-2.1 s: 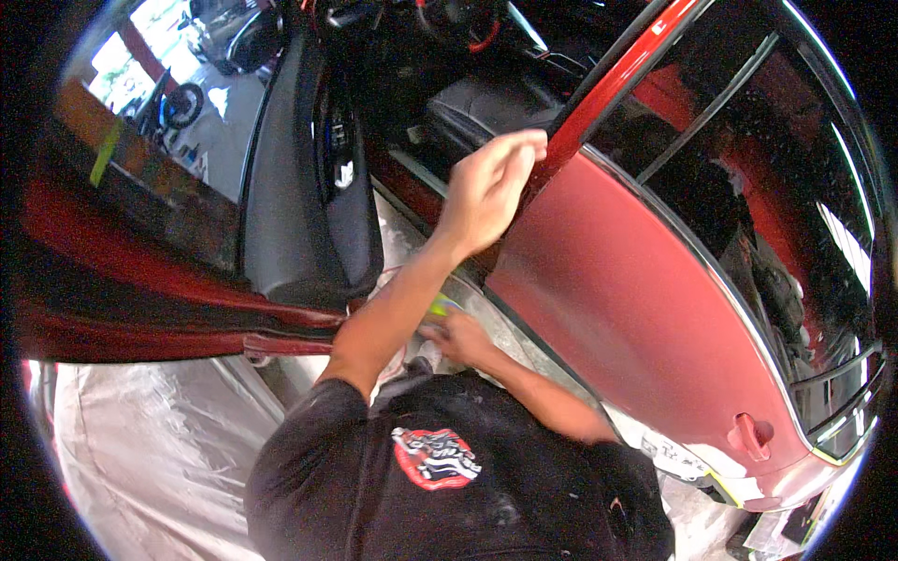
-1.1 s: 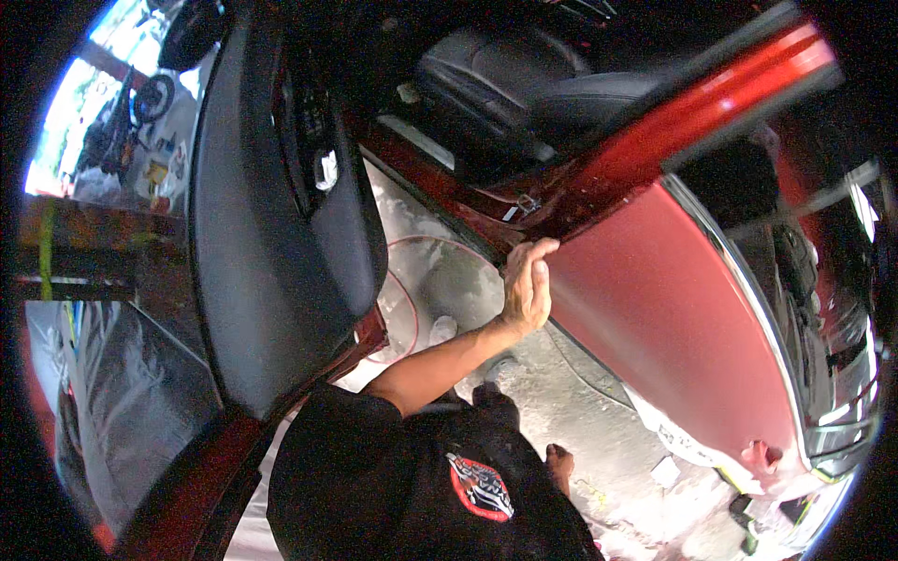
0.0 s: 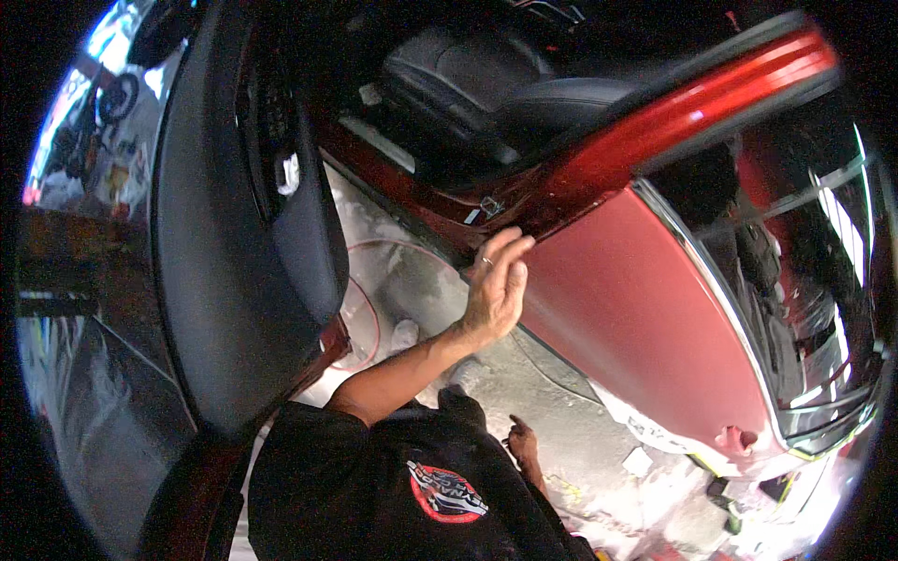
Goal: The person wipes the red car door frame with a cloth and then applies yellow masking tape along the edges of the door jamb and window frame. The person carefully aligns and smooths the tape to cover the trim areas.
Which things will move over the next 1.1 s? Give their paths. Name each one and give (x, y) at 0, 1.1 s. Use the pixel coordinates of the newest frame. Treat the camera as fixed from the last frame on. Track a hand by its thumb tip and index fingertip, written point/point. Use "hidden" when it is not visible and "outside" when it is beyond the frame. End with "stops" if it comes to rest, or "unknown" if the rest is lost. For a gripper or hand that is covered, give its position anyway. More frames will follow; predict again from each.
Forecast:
left hand: (522, 265)/(527, 241) (377, 194)/(371, 197)
right hand: (510, 433)/(509, 420) (495, 398)/(503, 380)

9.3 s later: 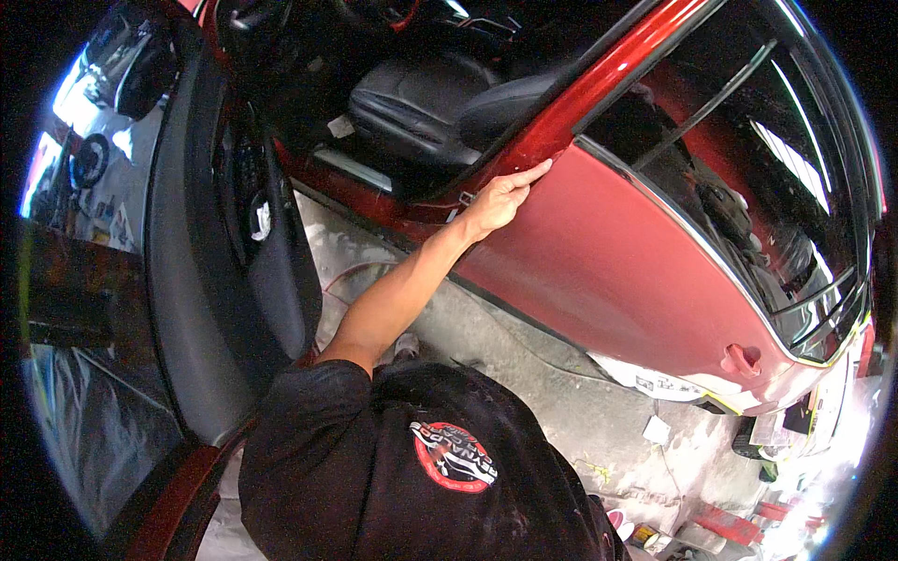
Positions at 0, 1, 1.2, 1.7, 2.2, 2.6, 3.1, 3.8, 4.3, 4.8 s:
yellow masking tape roll: hidden hidden hidden hidden hidden hidden outside outside (668, 493) (597, 391)
pink cloth: hidden hidden hidden outside outside outside outside outside (654, 491) (510, 371)
left hand: (528, 188)/(549, 167) (516, 206)/(508, 208) (524, 195)/(512, 194) (526, 158)/(523, 156) (538, 223)/(541, 209) (656, 482)/(676, 469) (624, 466)/(632, 464) (599, 527)/(602, 519) (670, 485)/(668, 484) (505, 350)/(506, 344)
right hand: (505, 418)/(508, 414) (528, 408)/(531, 402) (523, 408)/(527, 401) (503, 404)/(507, 391) (488, 451)/(487, 452) (529, 469)/(526, 464) (556, 551)/(548, 550) outside (663, 492)/(658, 484) (568, 407)/(569, 390)

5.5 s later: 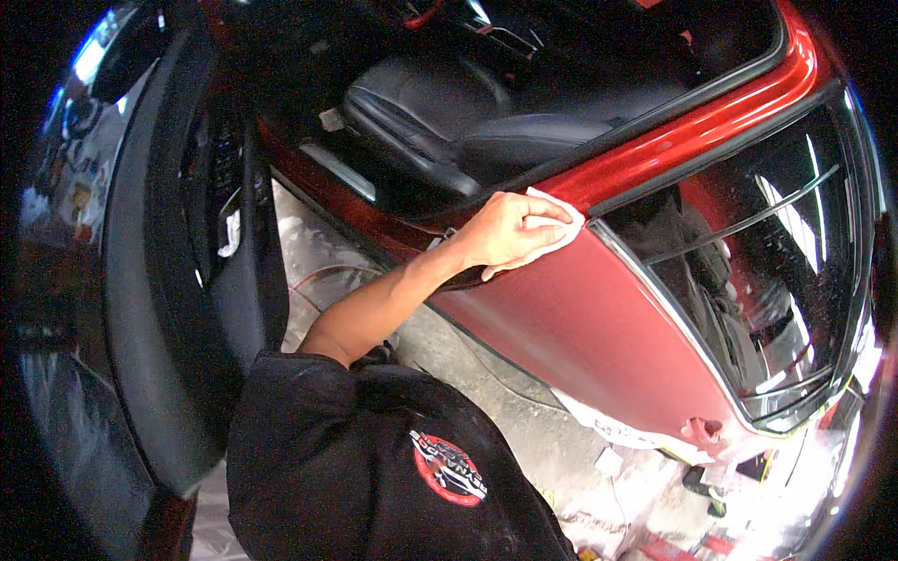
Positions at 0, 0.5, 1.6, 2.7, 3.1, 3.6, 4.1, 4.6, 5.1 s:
yellow masking tape roll: (529, 427) (509, 425) (498, 423) (493, 424) (489, 423) (499, 431) (503, 424) (497, 407) (491, 388)
pink cloth: (550, 231) (487, 276) (450, 287) (432, 306) (430, 310) (457, 306) (541, 280) (423, 186) (443, 367)
left hand: (554, 232)/(558, 223) (508, 271)/(509, 266) (448, 302)/(454, 295) (431, 298)/(432, 303) (430, 310)/(434, 306) (463, 301)/(458, 307) (552, 246)/(548, 252) (387, 158)/(389, 159) (454, 358)/(450, 366)
right hand: (477, 426)/(480, 427) (480, 408)/(489, 415) (472, 423)/(479, 426) (476, 423)/(480, 432) (474, 421)/(474, 429) (481, 425)/(480, 430) (482, 416)/(482, 421) (477, 415)/(479, 418) (456, 381)/(465, 376)

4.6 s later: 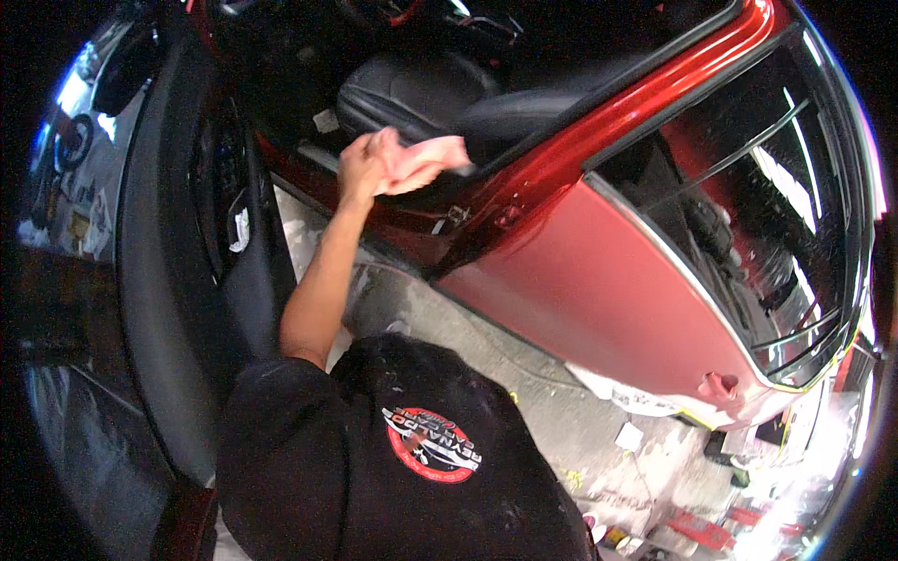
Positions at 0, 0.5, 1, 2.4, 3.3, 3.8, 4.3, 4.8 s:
yellow masking tape roll: (511, 376) (503, 356) (506, 404) hidden hidden hidden outside outside
pink cloth: (420, 161) (454, 339) hidden (472, 402) (522, 510) outside outside outside
left hand: (384, 139)/(386, 140) (464, 328)/(461, 337) (456, 233)/(457, 231) (368, 335)/(368, 334) (506, 384)/(506, 383) (563, 419)/(561, 418) (594, 427)/(590, 425) (615, 451)/(612, 448)
right hand: (492, 388)/(495, 392) (468, 351)/(476, 347) (483, 392)/(484, 400) (475, 406)/(469, 419) (532, 512)/(518, 511) outside outside outside

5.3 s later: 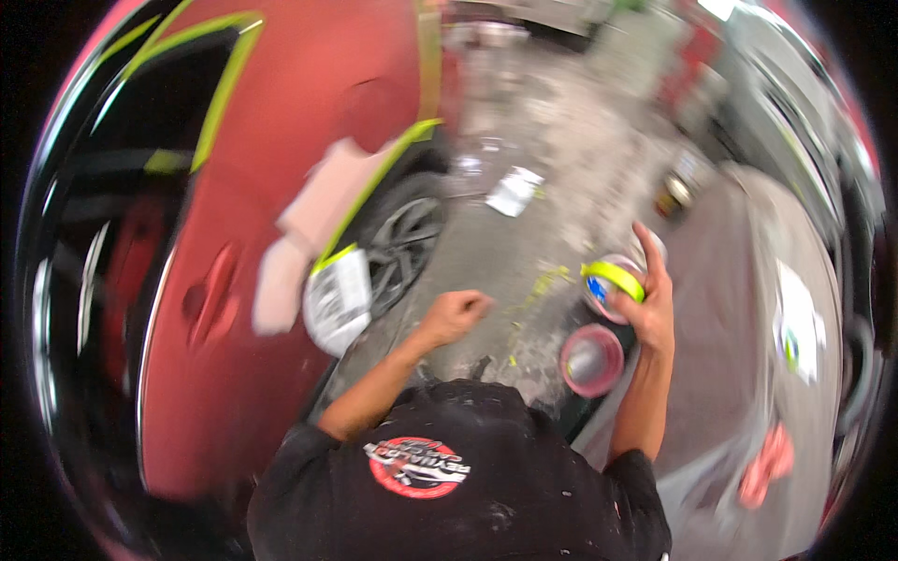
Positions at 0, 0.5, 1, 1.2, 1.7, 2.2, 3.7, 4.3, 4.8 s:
yellow masking tape roll: (613, 285) (356, 393) (276, 452) (265, 451) (242, 456) (247, 494) (239, 513) stops
left hand: (489, 302)/(486, 306) (338, 390)/(352, 388) (275, 452)/(278, 444) (266, 452)/(267, 447) (243, 455)/(242, 446) (255, 488)/(257, 480) (257, 495)/(262, 488) stops
right hand: (613, 299)/(637, 233) (362, 402)/(324, 376) (274, 467)/(255, 450) (259, 466)/(248, 453) (235, 468)/(228, 453) (231, 505)/(229, 491) (235, 515)/(236, 501) stops

